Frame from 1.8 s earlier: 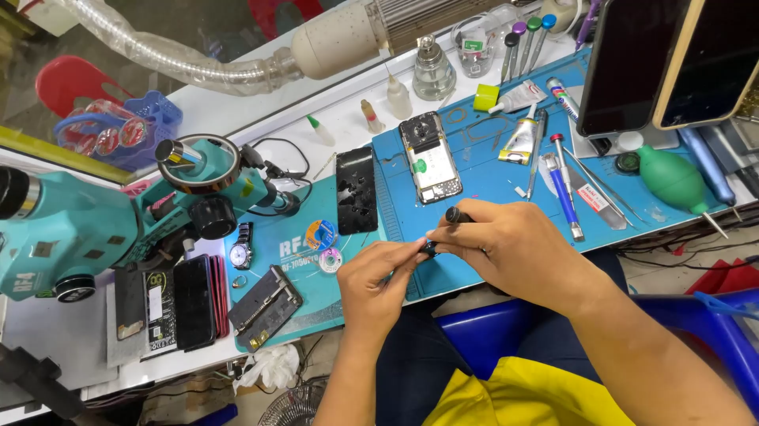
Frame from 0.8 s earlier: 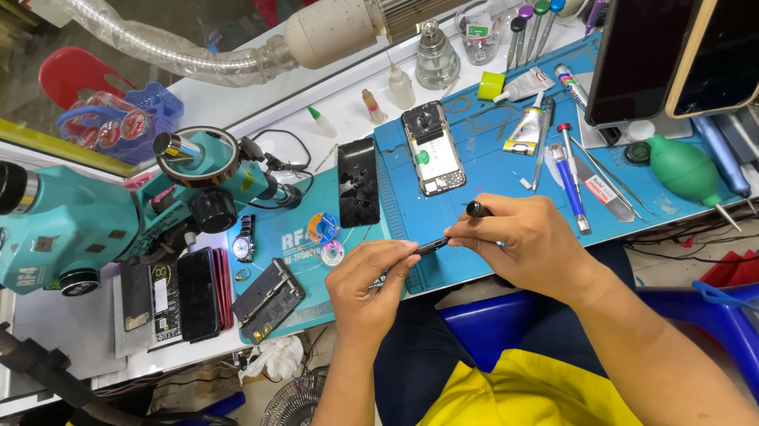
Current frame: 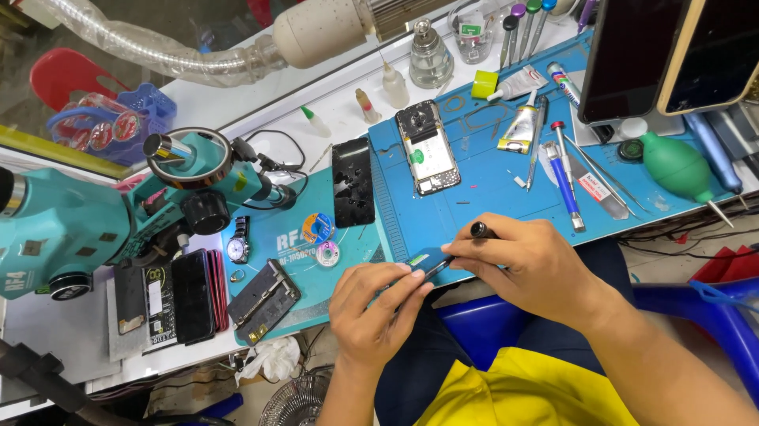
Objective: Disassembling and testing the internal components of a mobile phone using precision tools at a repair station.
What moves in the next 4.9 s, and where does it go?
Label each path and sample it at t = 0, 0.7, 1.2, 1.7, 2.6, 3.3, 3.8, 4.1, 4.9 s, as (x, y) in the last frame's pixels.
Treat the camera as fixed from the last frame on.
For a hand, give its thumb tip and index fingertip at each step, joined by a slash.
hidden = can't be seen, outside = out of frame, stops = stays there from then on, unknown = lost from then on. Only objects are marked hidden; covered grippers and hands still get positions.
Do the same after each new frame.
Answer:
black smartphone with green and white stickers: (417, 269) (420, 258) (394, 265) (396, 259) (385, 235) (416, 235) (408, 241) (406, 242) (424, 234)
black precision screwdriver: (485, 238) (480, 218) (455, 244) (445, 244) (465, 249) (499, 219) (493, 229) (491, 231) (518, 232)
left hand: (429, 283)/(421, 274) (369, 254)/(366, 250) (392, 266)/(383, 252) (338, 254)/(348, 246) (377, 243)/(354, 225) (393, 253)/(395, 245) (393, 255)/(394, 251) (391, 254)/(392, 250) (401, 252)/(414, 242)
right hand: (456, 263)/(443, 251) (444, 251)/(433, 235) (424, 263)/(408, 268) (417, 271)/(412, 259) (426, 263)/(422, 246) (453, 236)/(450, 220) (448, 247)/(442, 235) (444, 249)/(441, 237) (482, 233)/(473, 234)

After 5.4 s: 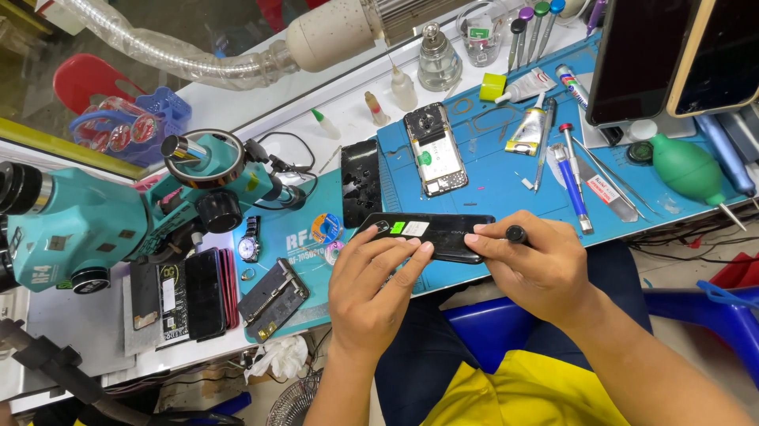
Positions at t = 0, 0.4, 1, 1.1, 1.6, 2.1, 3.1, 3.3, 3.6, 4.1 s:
black smartphone with green and white stickers: (427, 237) (421, 250) (399, 226) (398, 226) (402, 223) (325, 232) (315, 235) (344, 226) (356, 223) (363, 226)
black precision screwdriver: (516, 240) (497, 231) (476, 234) (473, 237) (484, 226) (449, 190) (423, 177) (405, 229) (391, 243) (387, 241)
left hand: (418, 257)/(430, 248) (407, 248)/(410, 240) (389, 236)/(367, 216) (389, 237)/(366, 218) (390, 242)/(378, 225) (317, 259)/(309, 248) (310, 270)/(303, 260) (336, 260)/(330, 248) (346, 259)/(340, 247) (352, 259)/(348, 247)
right hand: (478, 238)/(470, 240) (456, 233)/(455, 210) (442, 245)/(433, 237) (442, 245)/(432, 239) (449, 237)/(439, 227) (456, 181)/(439, 137) (421, 169)/(442, 168) (398, 232)/(425, 231) (389, 243)/(411, 250) (385, 240)/(399, 242)

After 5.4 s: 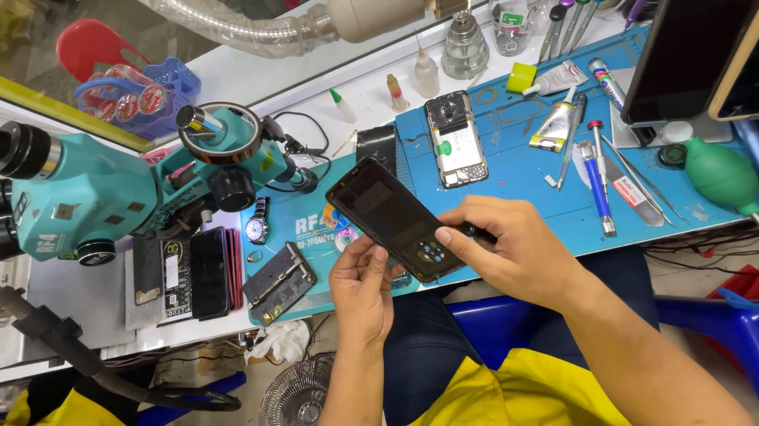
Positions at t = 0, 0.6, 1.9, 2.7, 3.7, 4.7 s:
black smartphone with green and white stickers: (396, 219) (392, 246) (403, 228) (435, 207) (401, 238) (405, 251)
black precision screwdriver: (477, 233) (478, 269) (475, 227) (481, 209) (466, 247) hidden
left hand: (381, 249)/(377, 235) (382, 253)/(388, 249) (418, 224)/(392, 210) (472, 245)/(413, 186) (415, 220)/(390, 214) (417, 254)/(383, 262)
right hand: (443, 227)/(428, 225) (434, 265)/(430, 271) (447, 218)/(439, 221) (452, 205)/(446, 206) (433, 218)/(424, 223) (447, 257)/(420, 252)

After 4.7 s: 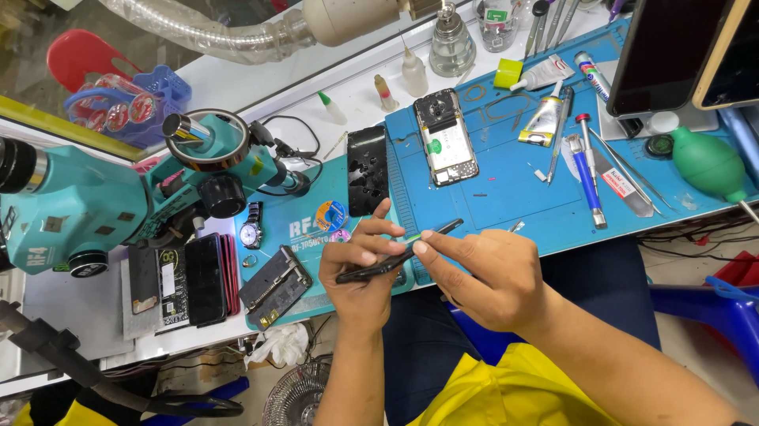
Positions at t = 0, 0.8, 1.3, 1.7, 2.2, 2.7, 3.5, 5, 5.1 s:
black smartphone with green and white stickers: (397, 252) (411, 244) (411, 252) (385, 247) (289, 231) (295, 221) (313, 217) (380, 225) (381, 225)
black precision screwdriver: hidden hidden hidden (501, 219) (416, 184) (419, 185) (401, 257) (441, 262) (442, 261)
left hand: (410, 255)/(376, 264) (385, 251)/(389, 271) (381, 255)/(387, 273) (350, 277)/(351, 292) (280, 289)/(313, 291) (307, 271)/(323, 286) (325, 271)/(346, 281) (413, 260)/(331, 188) (411, 257)/(335, 186)
right hand: (439, 257)/(412, 253) (446, 263)/(420, 256) (435, 275)/(418, 270) (479, 219)/(459, 185) (415, 176)/(424, 178) (420, 181)/(432, 182) (408, 257)/(437, 272) (399, 240)/(404, 250) (399, 237)/(403, 248)

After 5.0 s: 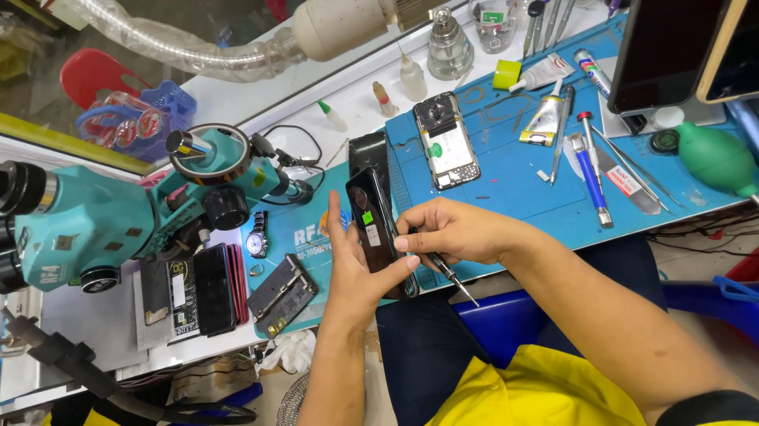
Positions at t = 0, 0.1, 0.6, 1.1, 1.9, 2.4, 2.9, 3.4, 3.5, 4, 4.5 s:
black smartphone with green and white stickers: (379, 230) (381, 229) (318, 234) (324, 227) (339, 207) (335, 206) (295, 206) (298, 208) (300, 208) (321, 201) (322, 200)
black precision screwdriver: (441, 264) (443, 263) (420, 192) (412, 185) (439, 241) (434, 241) (411, 195) (404, 202) (405, 207) (424, 238) (417, 239)
left hand: (414, 263)/(331, 195) (412, 259)/(334, 192) (352, 242)/(270, 215) (356, 233)/(281, 212) (373, 198)/(293, 196) (371, 202)/(293, 198) (338, 208)/(246, 195) (337, 208)/(252, 199) (339, 208)/(255, 200) (355, 195)/(282, 193) (360, 193)/(278, 194)
right hand: (399, 244)/(404, 253) (399, 241)/(403, 251) (418, 183)/(415, 155) (414, 179)/(423, 176) (438, 245)/(457, 264) (435, 246)/(454, 266) (412, 193)/(422, 199) (410, 203)/(401, 202) (411, 207)/(402, 206) (440, 247)/(427, 254) (428, 250)/(416, 255)

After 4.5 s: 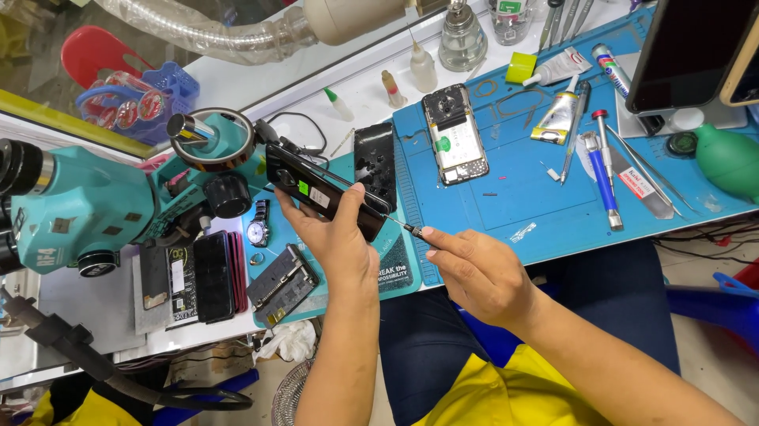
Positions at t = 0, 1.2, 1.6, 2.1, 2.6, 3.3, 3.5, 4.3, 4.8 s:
black smartphone with green and white stickers: (326, 192) (324, 195) (323, 193) (320, 192) (303, 196) (316, 193) (317, 192) (317, 191) (305, 196)
black precision screwdriver: (423, 235) (432, 200) (424, 231) (421, 230) (406, 199) (416, 230) (413, 229) (406, 239) (427, 203)
left hand: (365, 186)/(281, 184) (358, 201)/(275, 181) (363, 197)/(273, 183) (358, 196)/(268, 186) (347, 195)/(251, 191) (352, 183)/(269, 186) (351, 185)/(268, 186) (356, 181)/(263, 185) (348, 182)/(250, 187)
right hand: (435, 247)/(422, 252) (443, 207)/(438, 214) (433, 235)/(432, 251) (434, 238)/(432, 253) (417, 201)/(410, 203) (429, 240)/(429, 258) (425, 243)/(426, 257) (415, 252)/(417, 265) (433, 208)/(433, 221)

